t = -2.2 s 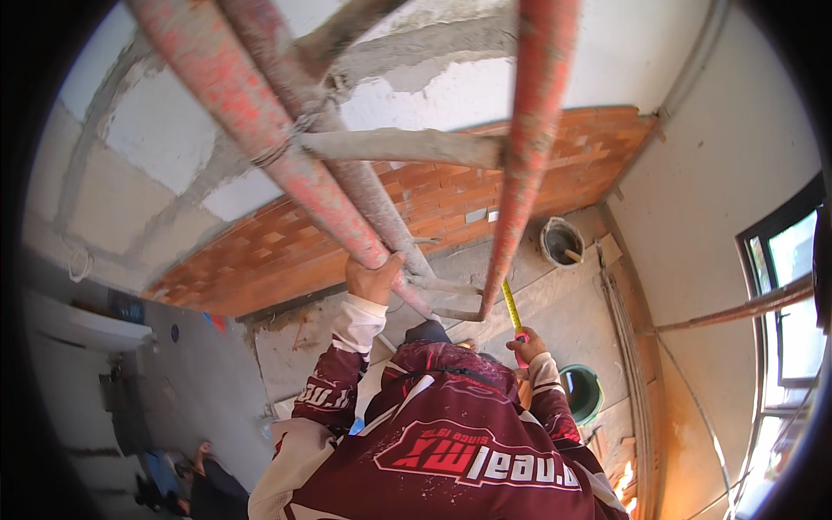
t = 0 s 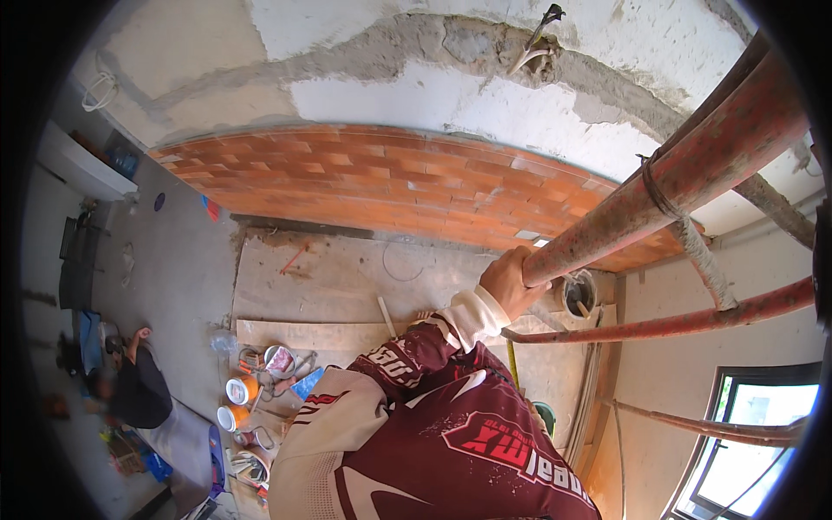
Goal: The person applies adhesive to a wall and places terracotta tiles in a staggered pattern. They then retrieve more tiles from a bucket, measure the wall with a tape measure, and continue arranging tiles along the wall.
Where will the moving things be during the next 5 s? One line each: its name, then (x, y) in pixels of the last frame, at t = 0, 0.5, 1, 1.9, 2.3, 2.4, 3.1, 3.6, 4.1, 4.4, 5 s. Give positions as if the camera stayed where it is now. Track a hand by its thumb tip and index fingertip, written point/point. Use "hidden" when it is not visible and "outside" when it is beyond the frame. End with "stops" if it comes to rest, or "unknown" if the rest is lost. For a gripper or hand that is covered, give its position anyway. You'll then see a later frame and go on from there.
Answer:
pink tape measure with yellow blade: hidden hidden (497, 387) (512, 416) (567, 398) (590, 394) (534, 436) (550, 432) (565, 419) (615, 436) (614, 471)
left hand: (546, 285)/(537, 260) (543, 286)/(530, 262) (524, 278)/(512, 273) (465, 241)/(458, 214) (450, 270)/(439, 252) (448, 288)/(439, 274) (534, 327)/(530, 325) (620, 297)/(618, 296) (645, 373)/(640, 371) (619, 437)/(610, 435) (608, 479)/(605, 473)

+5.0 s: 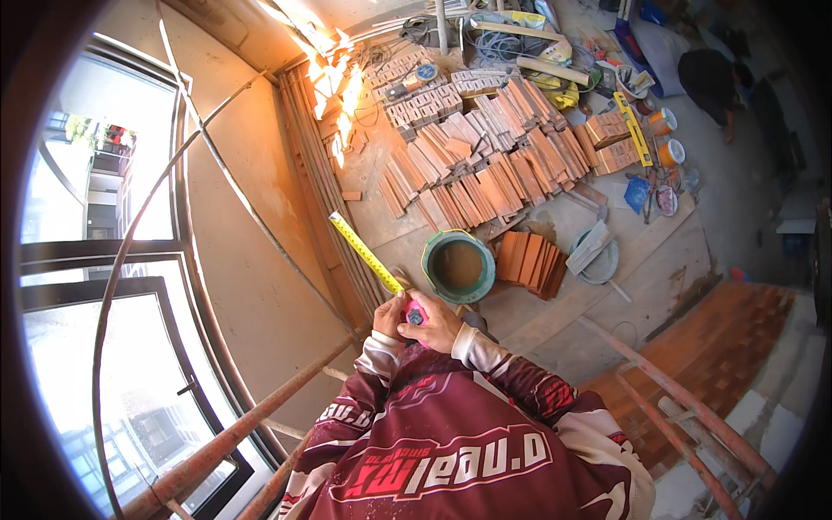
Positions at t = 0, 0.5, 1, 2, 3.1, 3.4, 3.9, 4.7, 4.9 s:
pink tape measure with yellow blade: (415, 313) (341, 224) (277, 217) (307, 216) (369, 170) (365, 171) (354, 177) stops
pale terracotta tile: hidden hidden hidden hidden (440, 109) (415, 113) (440, 116) (467, 136) (464, 134)
left hand: (399, 292)/(412, 298) (337, 198)/(346, 201) (292, 197)/(296, 206) (319, 201)/(322, 209) (374, 153)/(378, 158) (369, 154)/(373, 160) (358, 161)/(362, 166) stops
right hand: (400, 329)/(408, 292) (358, 218)/(384, 202) (362, 243)/(367, 245) (416, 178)/(427, 173) (454, 109)/(460, 97) (437, 112)/(439, 102) (457, 107)/(464, 102) (449, 121)/(452, 120) (448, 122)/(451, 121)

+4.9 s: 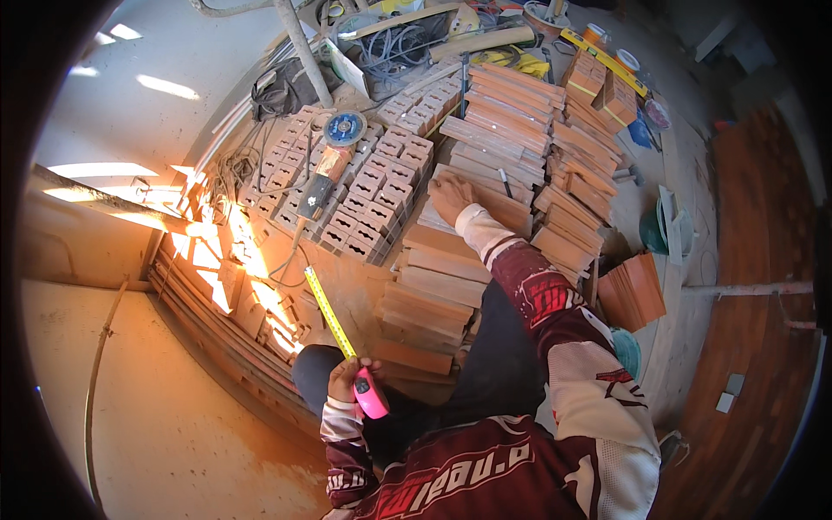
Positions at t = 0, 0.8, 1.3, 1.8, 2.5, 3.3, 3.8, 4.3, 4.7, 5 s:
pink tape measure with yellow blade: (369, 391) (374, 388) (363, 401) (361, 374) (337, 393) (345, 388) (355, 379) (355, 388) (360, 372) (359, 360)
terracotta tile: hidden (400, 231) (358, 219) (358, 228) stops
terracotta tile: hidden hidden hidden hidden hidden (583, 213) (426, 192) (367, 218) stops
left hand: (352, 360)/(364, 363) (359, 357)/(372, 360) (344, 369)/(357, 373) (346, 338)/(359, 344) (325, 358)/(338, 364) (336, 356)/(347, 361) (342, 345)/(354, 350) (342, 357)/(355, 360) (348, 338)/(360, 343) (350, 321)/(360, 327)
right hand: (436, 191)/(436, 187) (421, 233)/(418, 221) (379, 223)/(364, 215) (394, 303)/(393, 288) (406, 253)/(405, 231) (575, 221)/(593, 206) (464, 182)/(463, 167) (394, 201)/(400, 188) (398, 226)/(409, 199) (388, 281)/(389, 247)

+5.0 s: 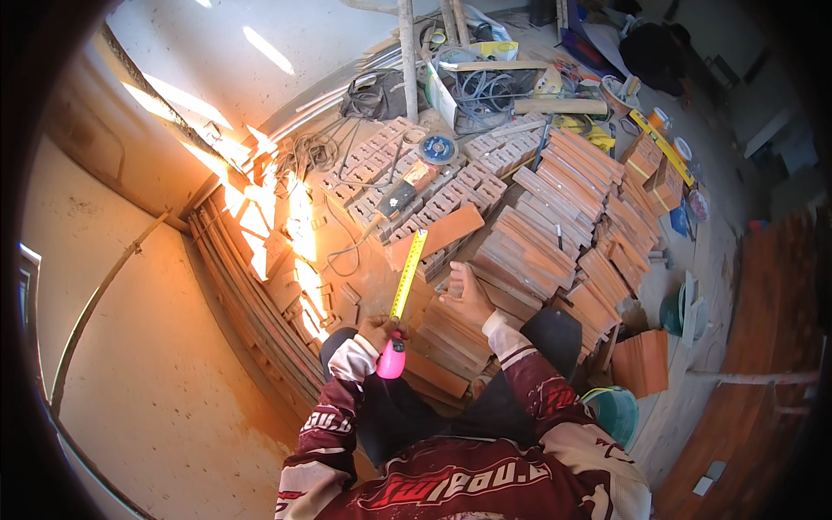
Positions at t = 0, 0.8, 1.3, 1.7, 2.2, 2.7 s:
pink tape measure with yellow blade: (391, 356) (383, 389) (378, 386) (381, 383) (378, 353) (365, 290)
terracotta tile: (437, 235) (455, 214) (441, 231) (440, 232) (438, 234) (433, 230)
left hand: (396, 318)/(402, 327) (379, 354)/(390, 360) (373, 351)/(383, 357) (376, 349)/(388, 356) (385, 314)/(391, 325) (383, 271)/(377, 276)
right hand: (443, 293)/(451, 264) (445, 225)/(459, 208) (442, 222)/(451, 228) (446, 227)/(443, 230) (453, 244)/(450, 247) (458, 227)/(459, 222)

